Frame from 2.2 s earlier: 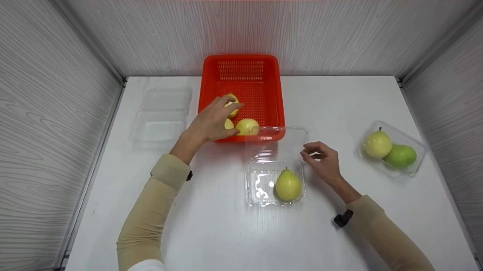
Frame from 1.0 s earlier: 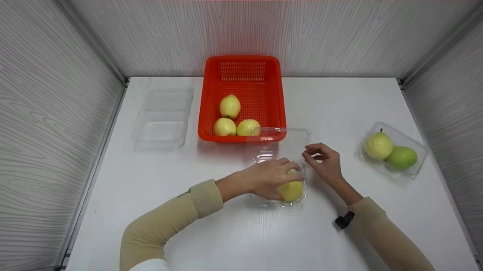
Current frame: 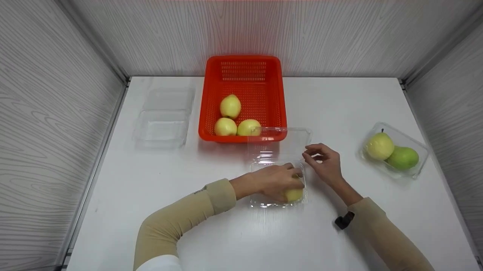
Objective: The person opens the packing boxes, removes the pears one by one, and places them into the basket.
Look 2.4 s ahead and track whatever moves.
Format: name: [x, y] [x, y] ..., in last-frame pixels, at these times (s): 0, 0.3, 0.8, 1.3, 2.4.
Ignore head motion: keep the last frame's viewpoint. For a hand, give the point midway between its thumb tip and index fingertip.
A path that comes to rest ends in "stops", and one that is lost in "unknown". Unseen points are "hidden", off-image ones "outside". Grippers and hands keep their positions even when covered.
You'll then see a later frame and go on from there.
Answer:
yellow pear: [292, 190] [291, 190] [289, 188] [291, 178] [255, 108]
left hand: [293, 190] [293, 191] [288, 189] [290, 179] [257, 109]

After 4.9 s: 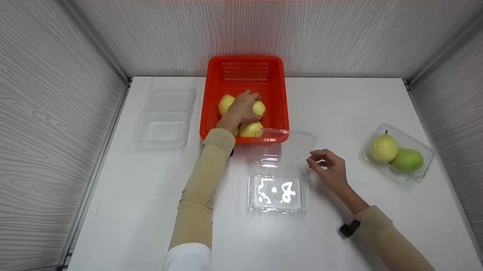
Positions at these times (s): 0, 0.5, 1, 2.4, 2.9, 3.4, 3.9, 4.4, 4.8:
open clear plastic clamshell box: [281, 172] [281, 171] [284, 170] [292, 168] [293, 168] [299, 167] [306, 166] [314, 164] [316, 159]
left hand: [258, 106] [254, 101] [251, 104] [253, 158] [262, 171] [268, 174] [275, 173] [282, 171] [285, 168]
right hand: [306, 154] [307, 153] [309, 151] [319, 150] [319, 150] [323, 149] [331, 148] [338, 146] [342, 142]

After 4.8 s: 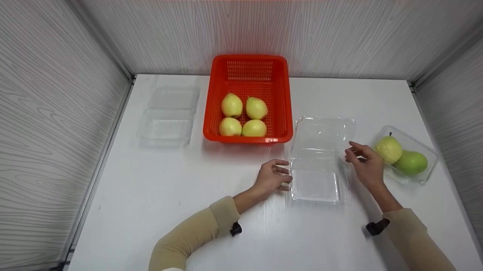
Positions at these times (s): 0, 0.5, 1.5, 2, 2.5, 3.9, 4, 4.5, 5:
open clear plastic clamshell box: [319, 160] [317, 159] [317, 155] [318, 150] [319, 149] [323, 135] [324, 134] [325, 128] [323, 121]
left hand: [288, 168] [290, 165] [290, 157] [292, 153] [292, 152] [267, 146] [261, 144] [237, 134] [233, 135]
right hand: [345, 143] [342, 141] [338, 155] [319, 175] [317, 180] [320, 160] [320, 159] [319, 150] [318, 143]

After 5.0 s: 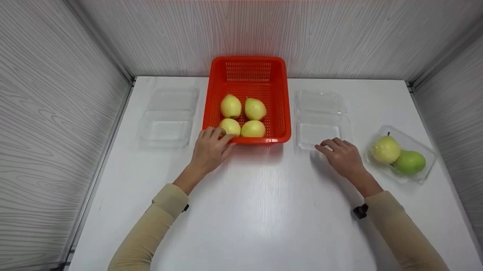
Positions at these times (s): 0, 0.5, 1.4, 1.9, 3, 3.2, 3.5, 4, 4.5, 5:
open clear plastic clamshell box: [321, 121] [317, 114] [312, 104] stops
clear plastic box with a yellow and a green pear: [400, 154] [400, 154] [400, 154] [400, 154] [400, 154] [400, 154] [400, 154] [400, 154] [399, 155] [387, 155]
right hand: [317, 143] [312, 135] [309, 122] [309, 124] [367, 145] [379, 147] [393, 153] [398, 160] [394, 161] [384, 162]

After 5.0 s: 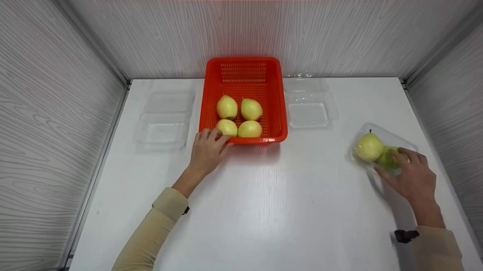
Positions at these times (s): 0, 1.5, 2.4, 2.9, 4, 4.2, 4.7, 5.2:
clear plastic box with a yellow and a green pear: [383, 151] [348, 156] [325, 162] [314, 169] [301, 177] stops
left hand: [229, 137] [228, 137] [229, 137] [229, 137] [228, 137] [229, 139] [242, 154] [257, 168]
right hand: [380, 158] [347, 164] [327, 172] [316, 176] [302, 184] [303, 184] [298, 182] [285, 189]

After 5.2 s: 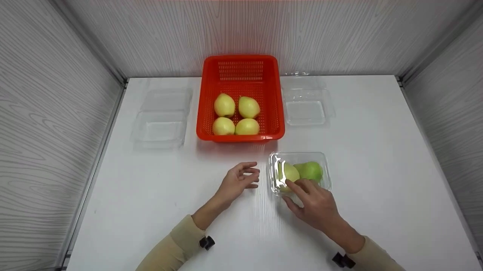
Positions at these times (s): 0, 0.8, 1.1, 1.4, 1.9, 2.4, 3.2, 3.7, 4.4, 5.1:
left hand: [255, 165] [265, 175] stops

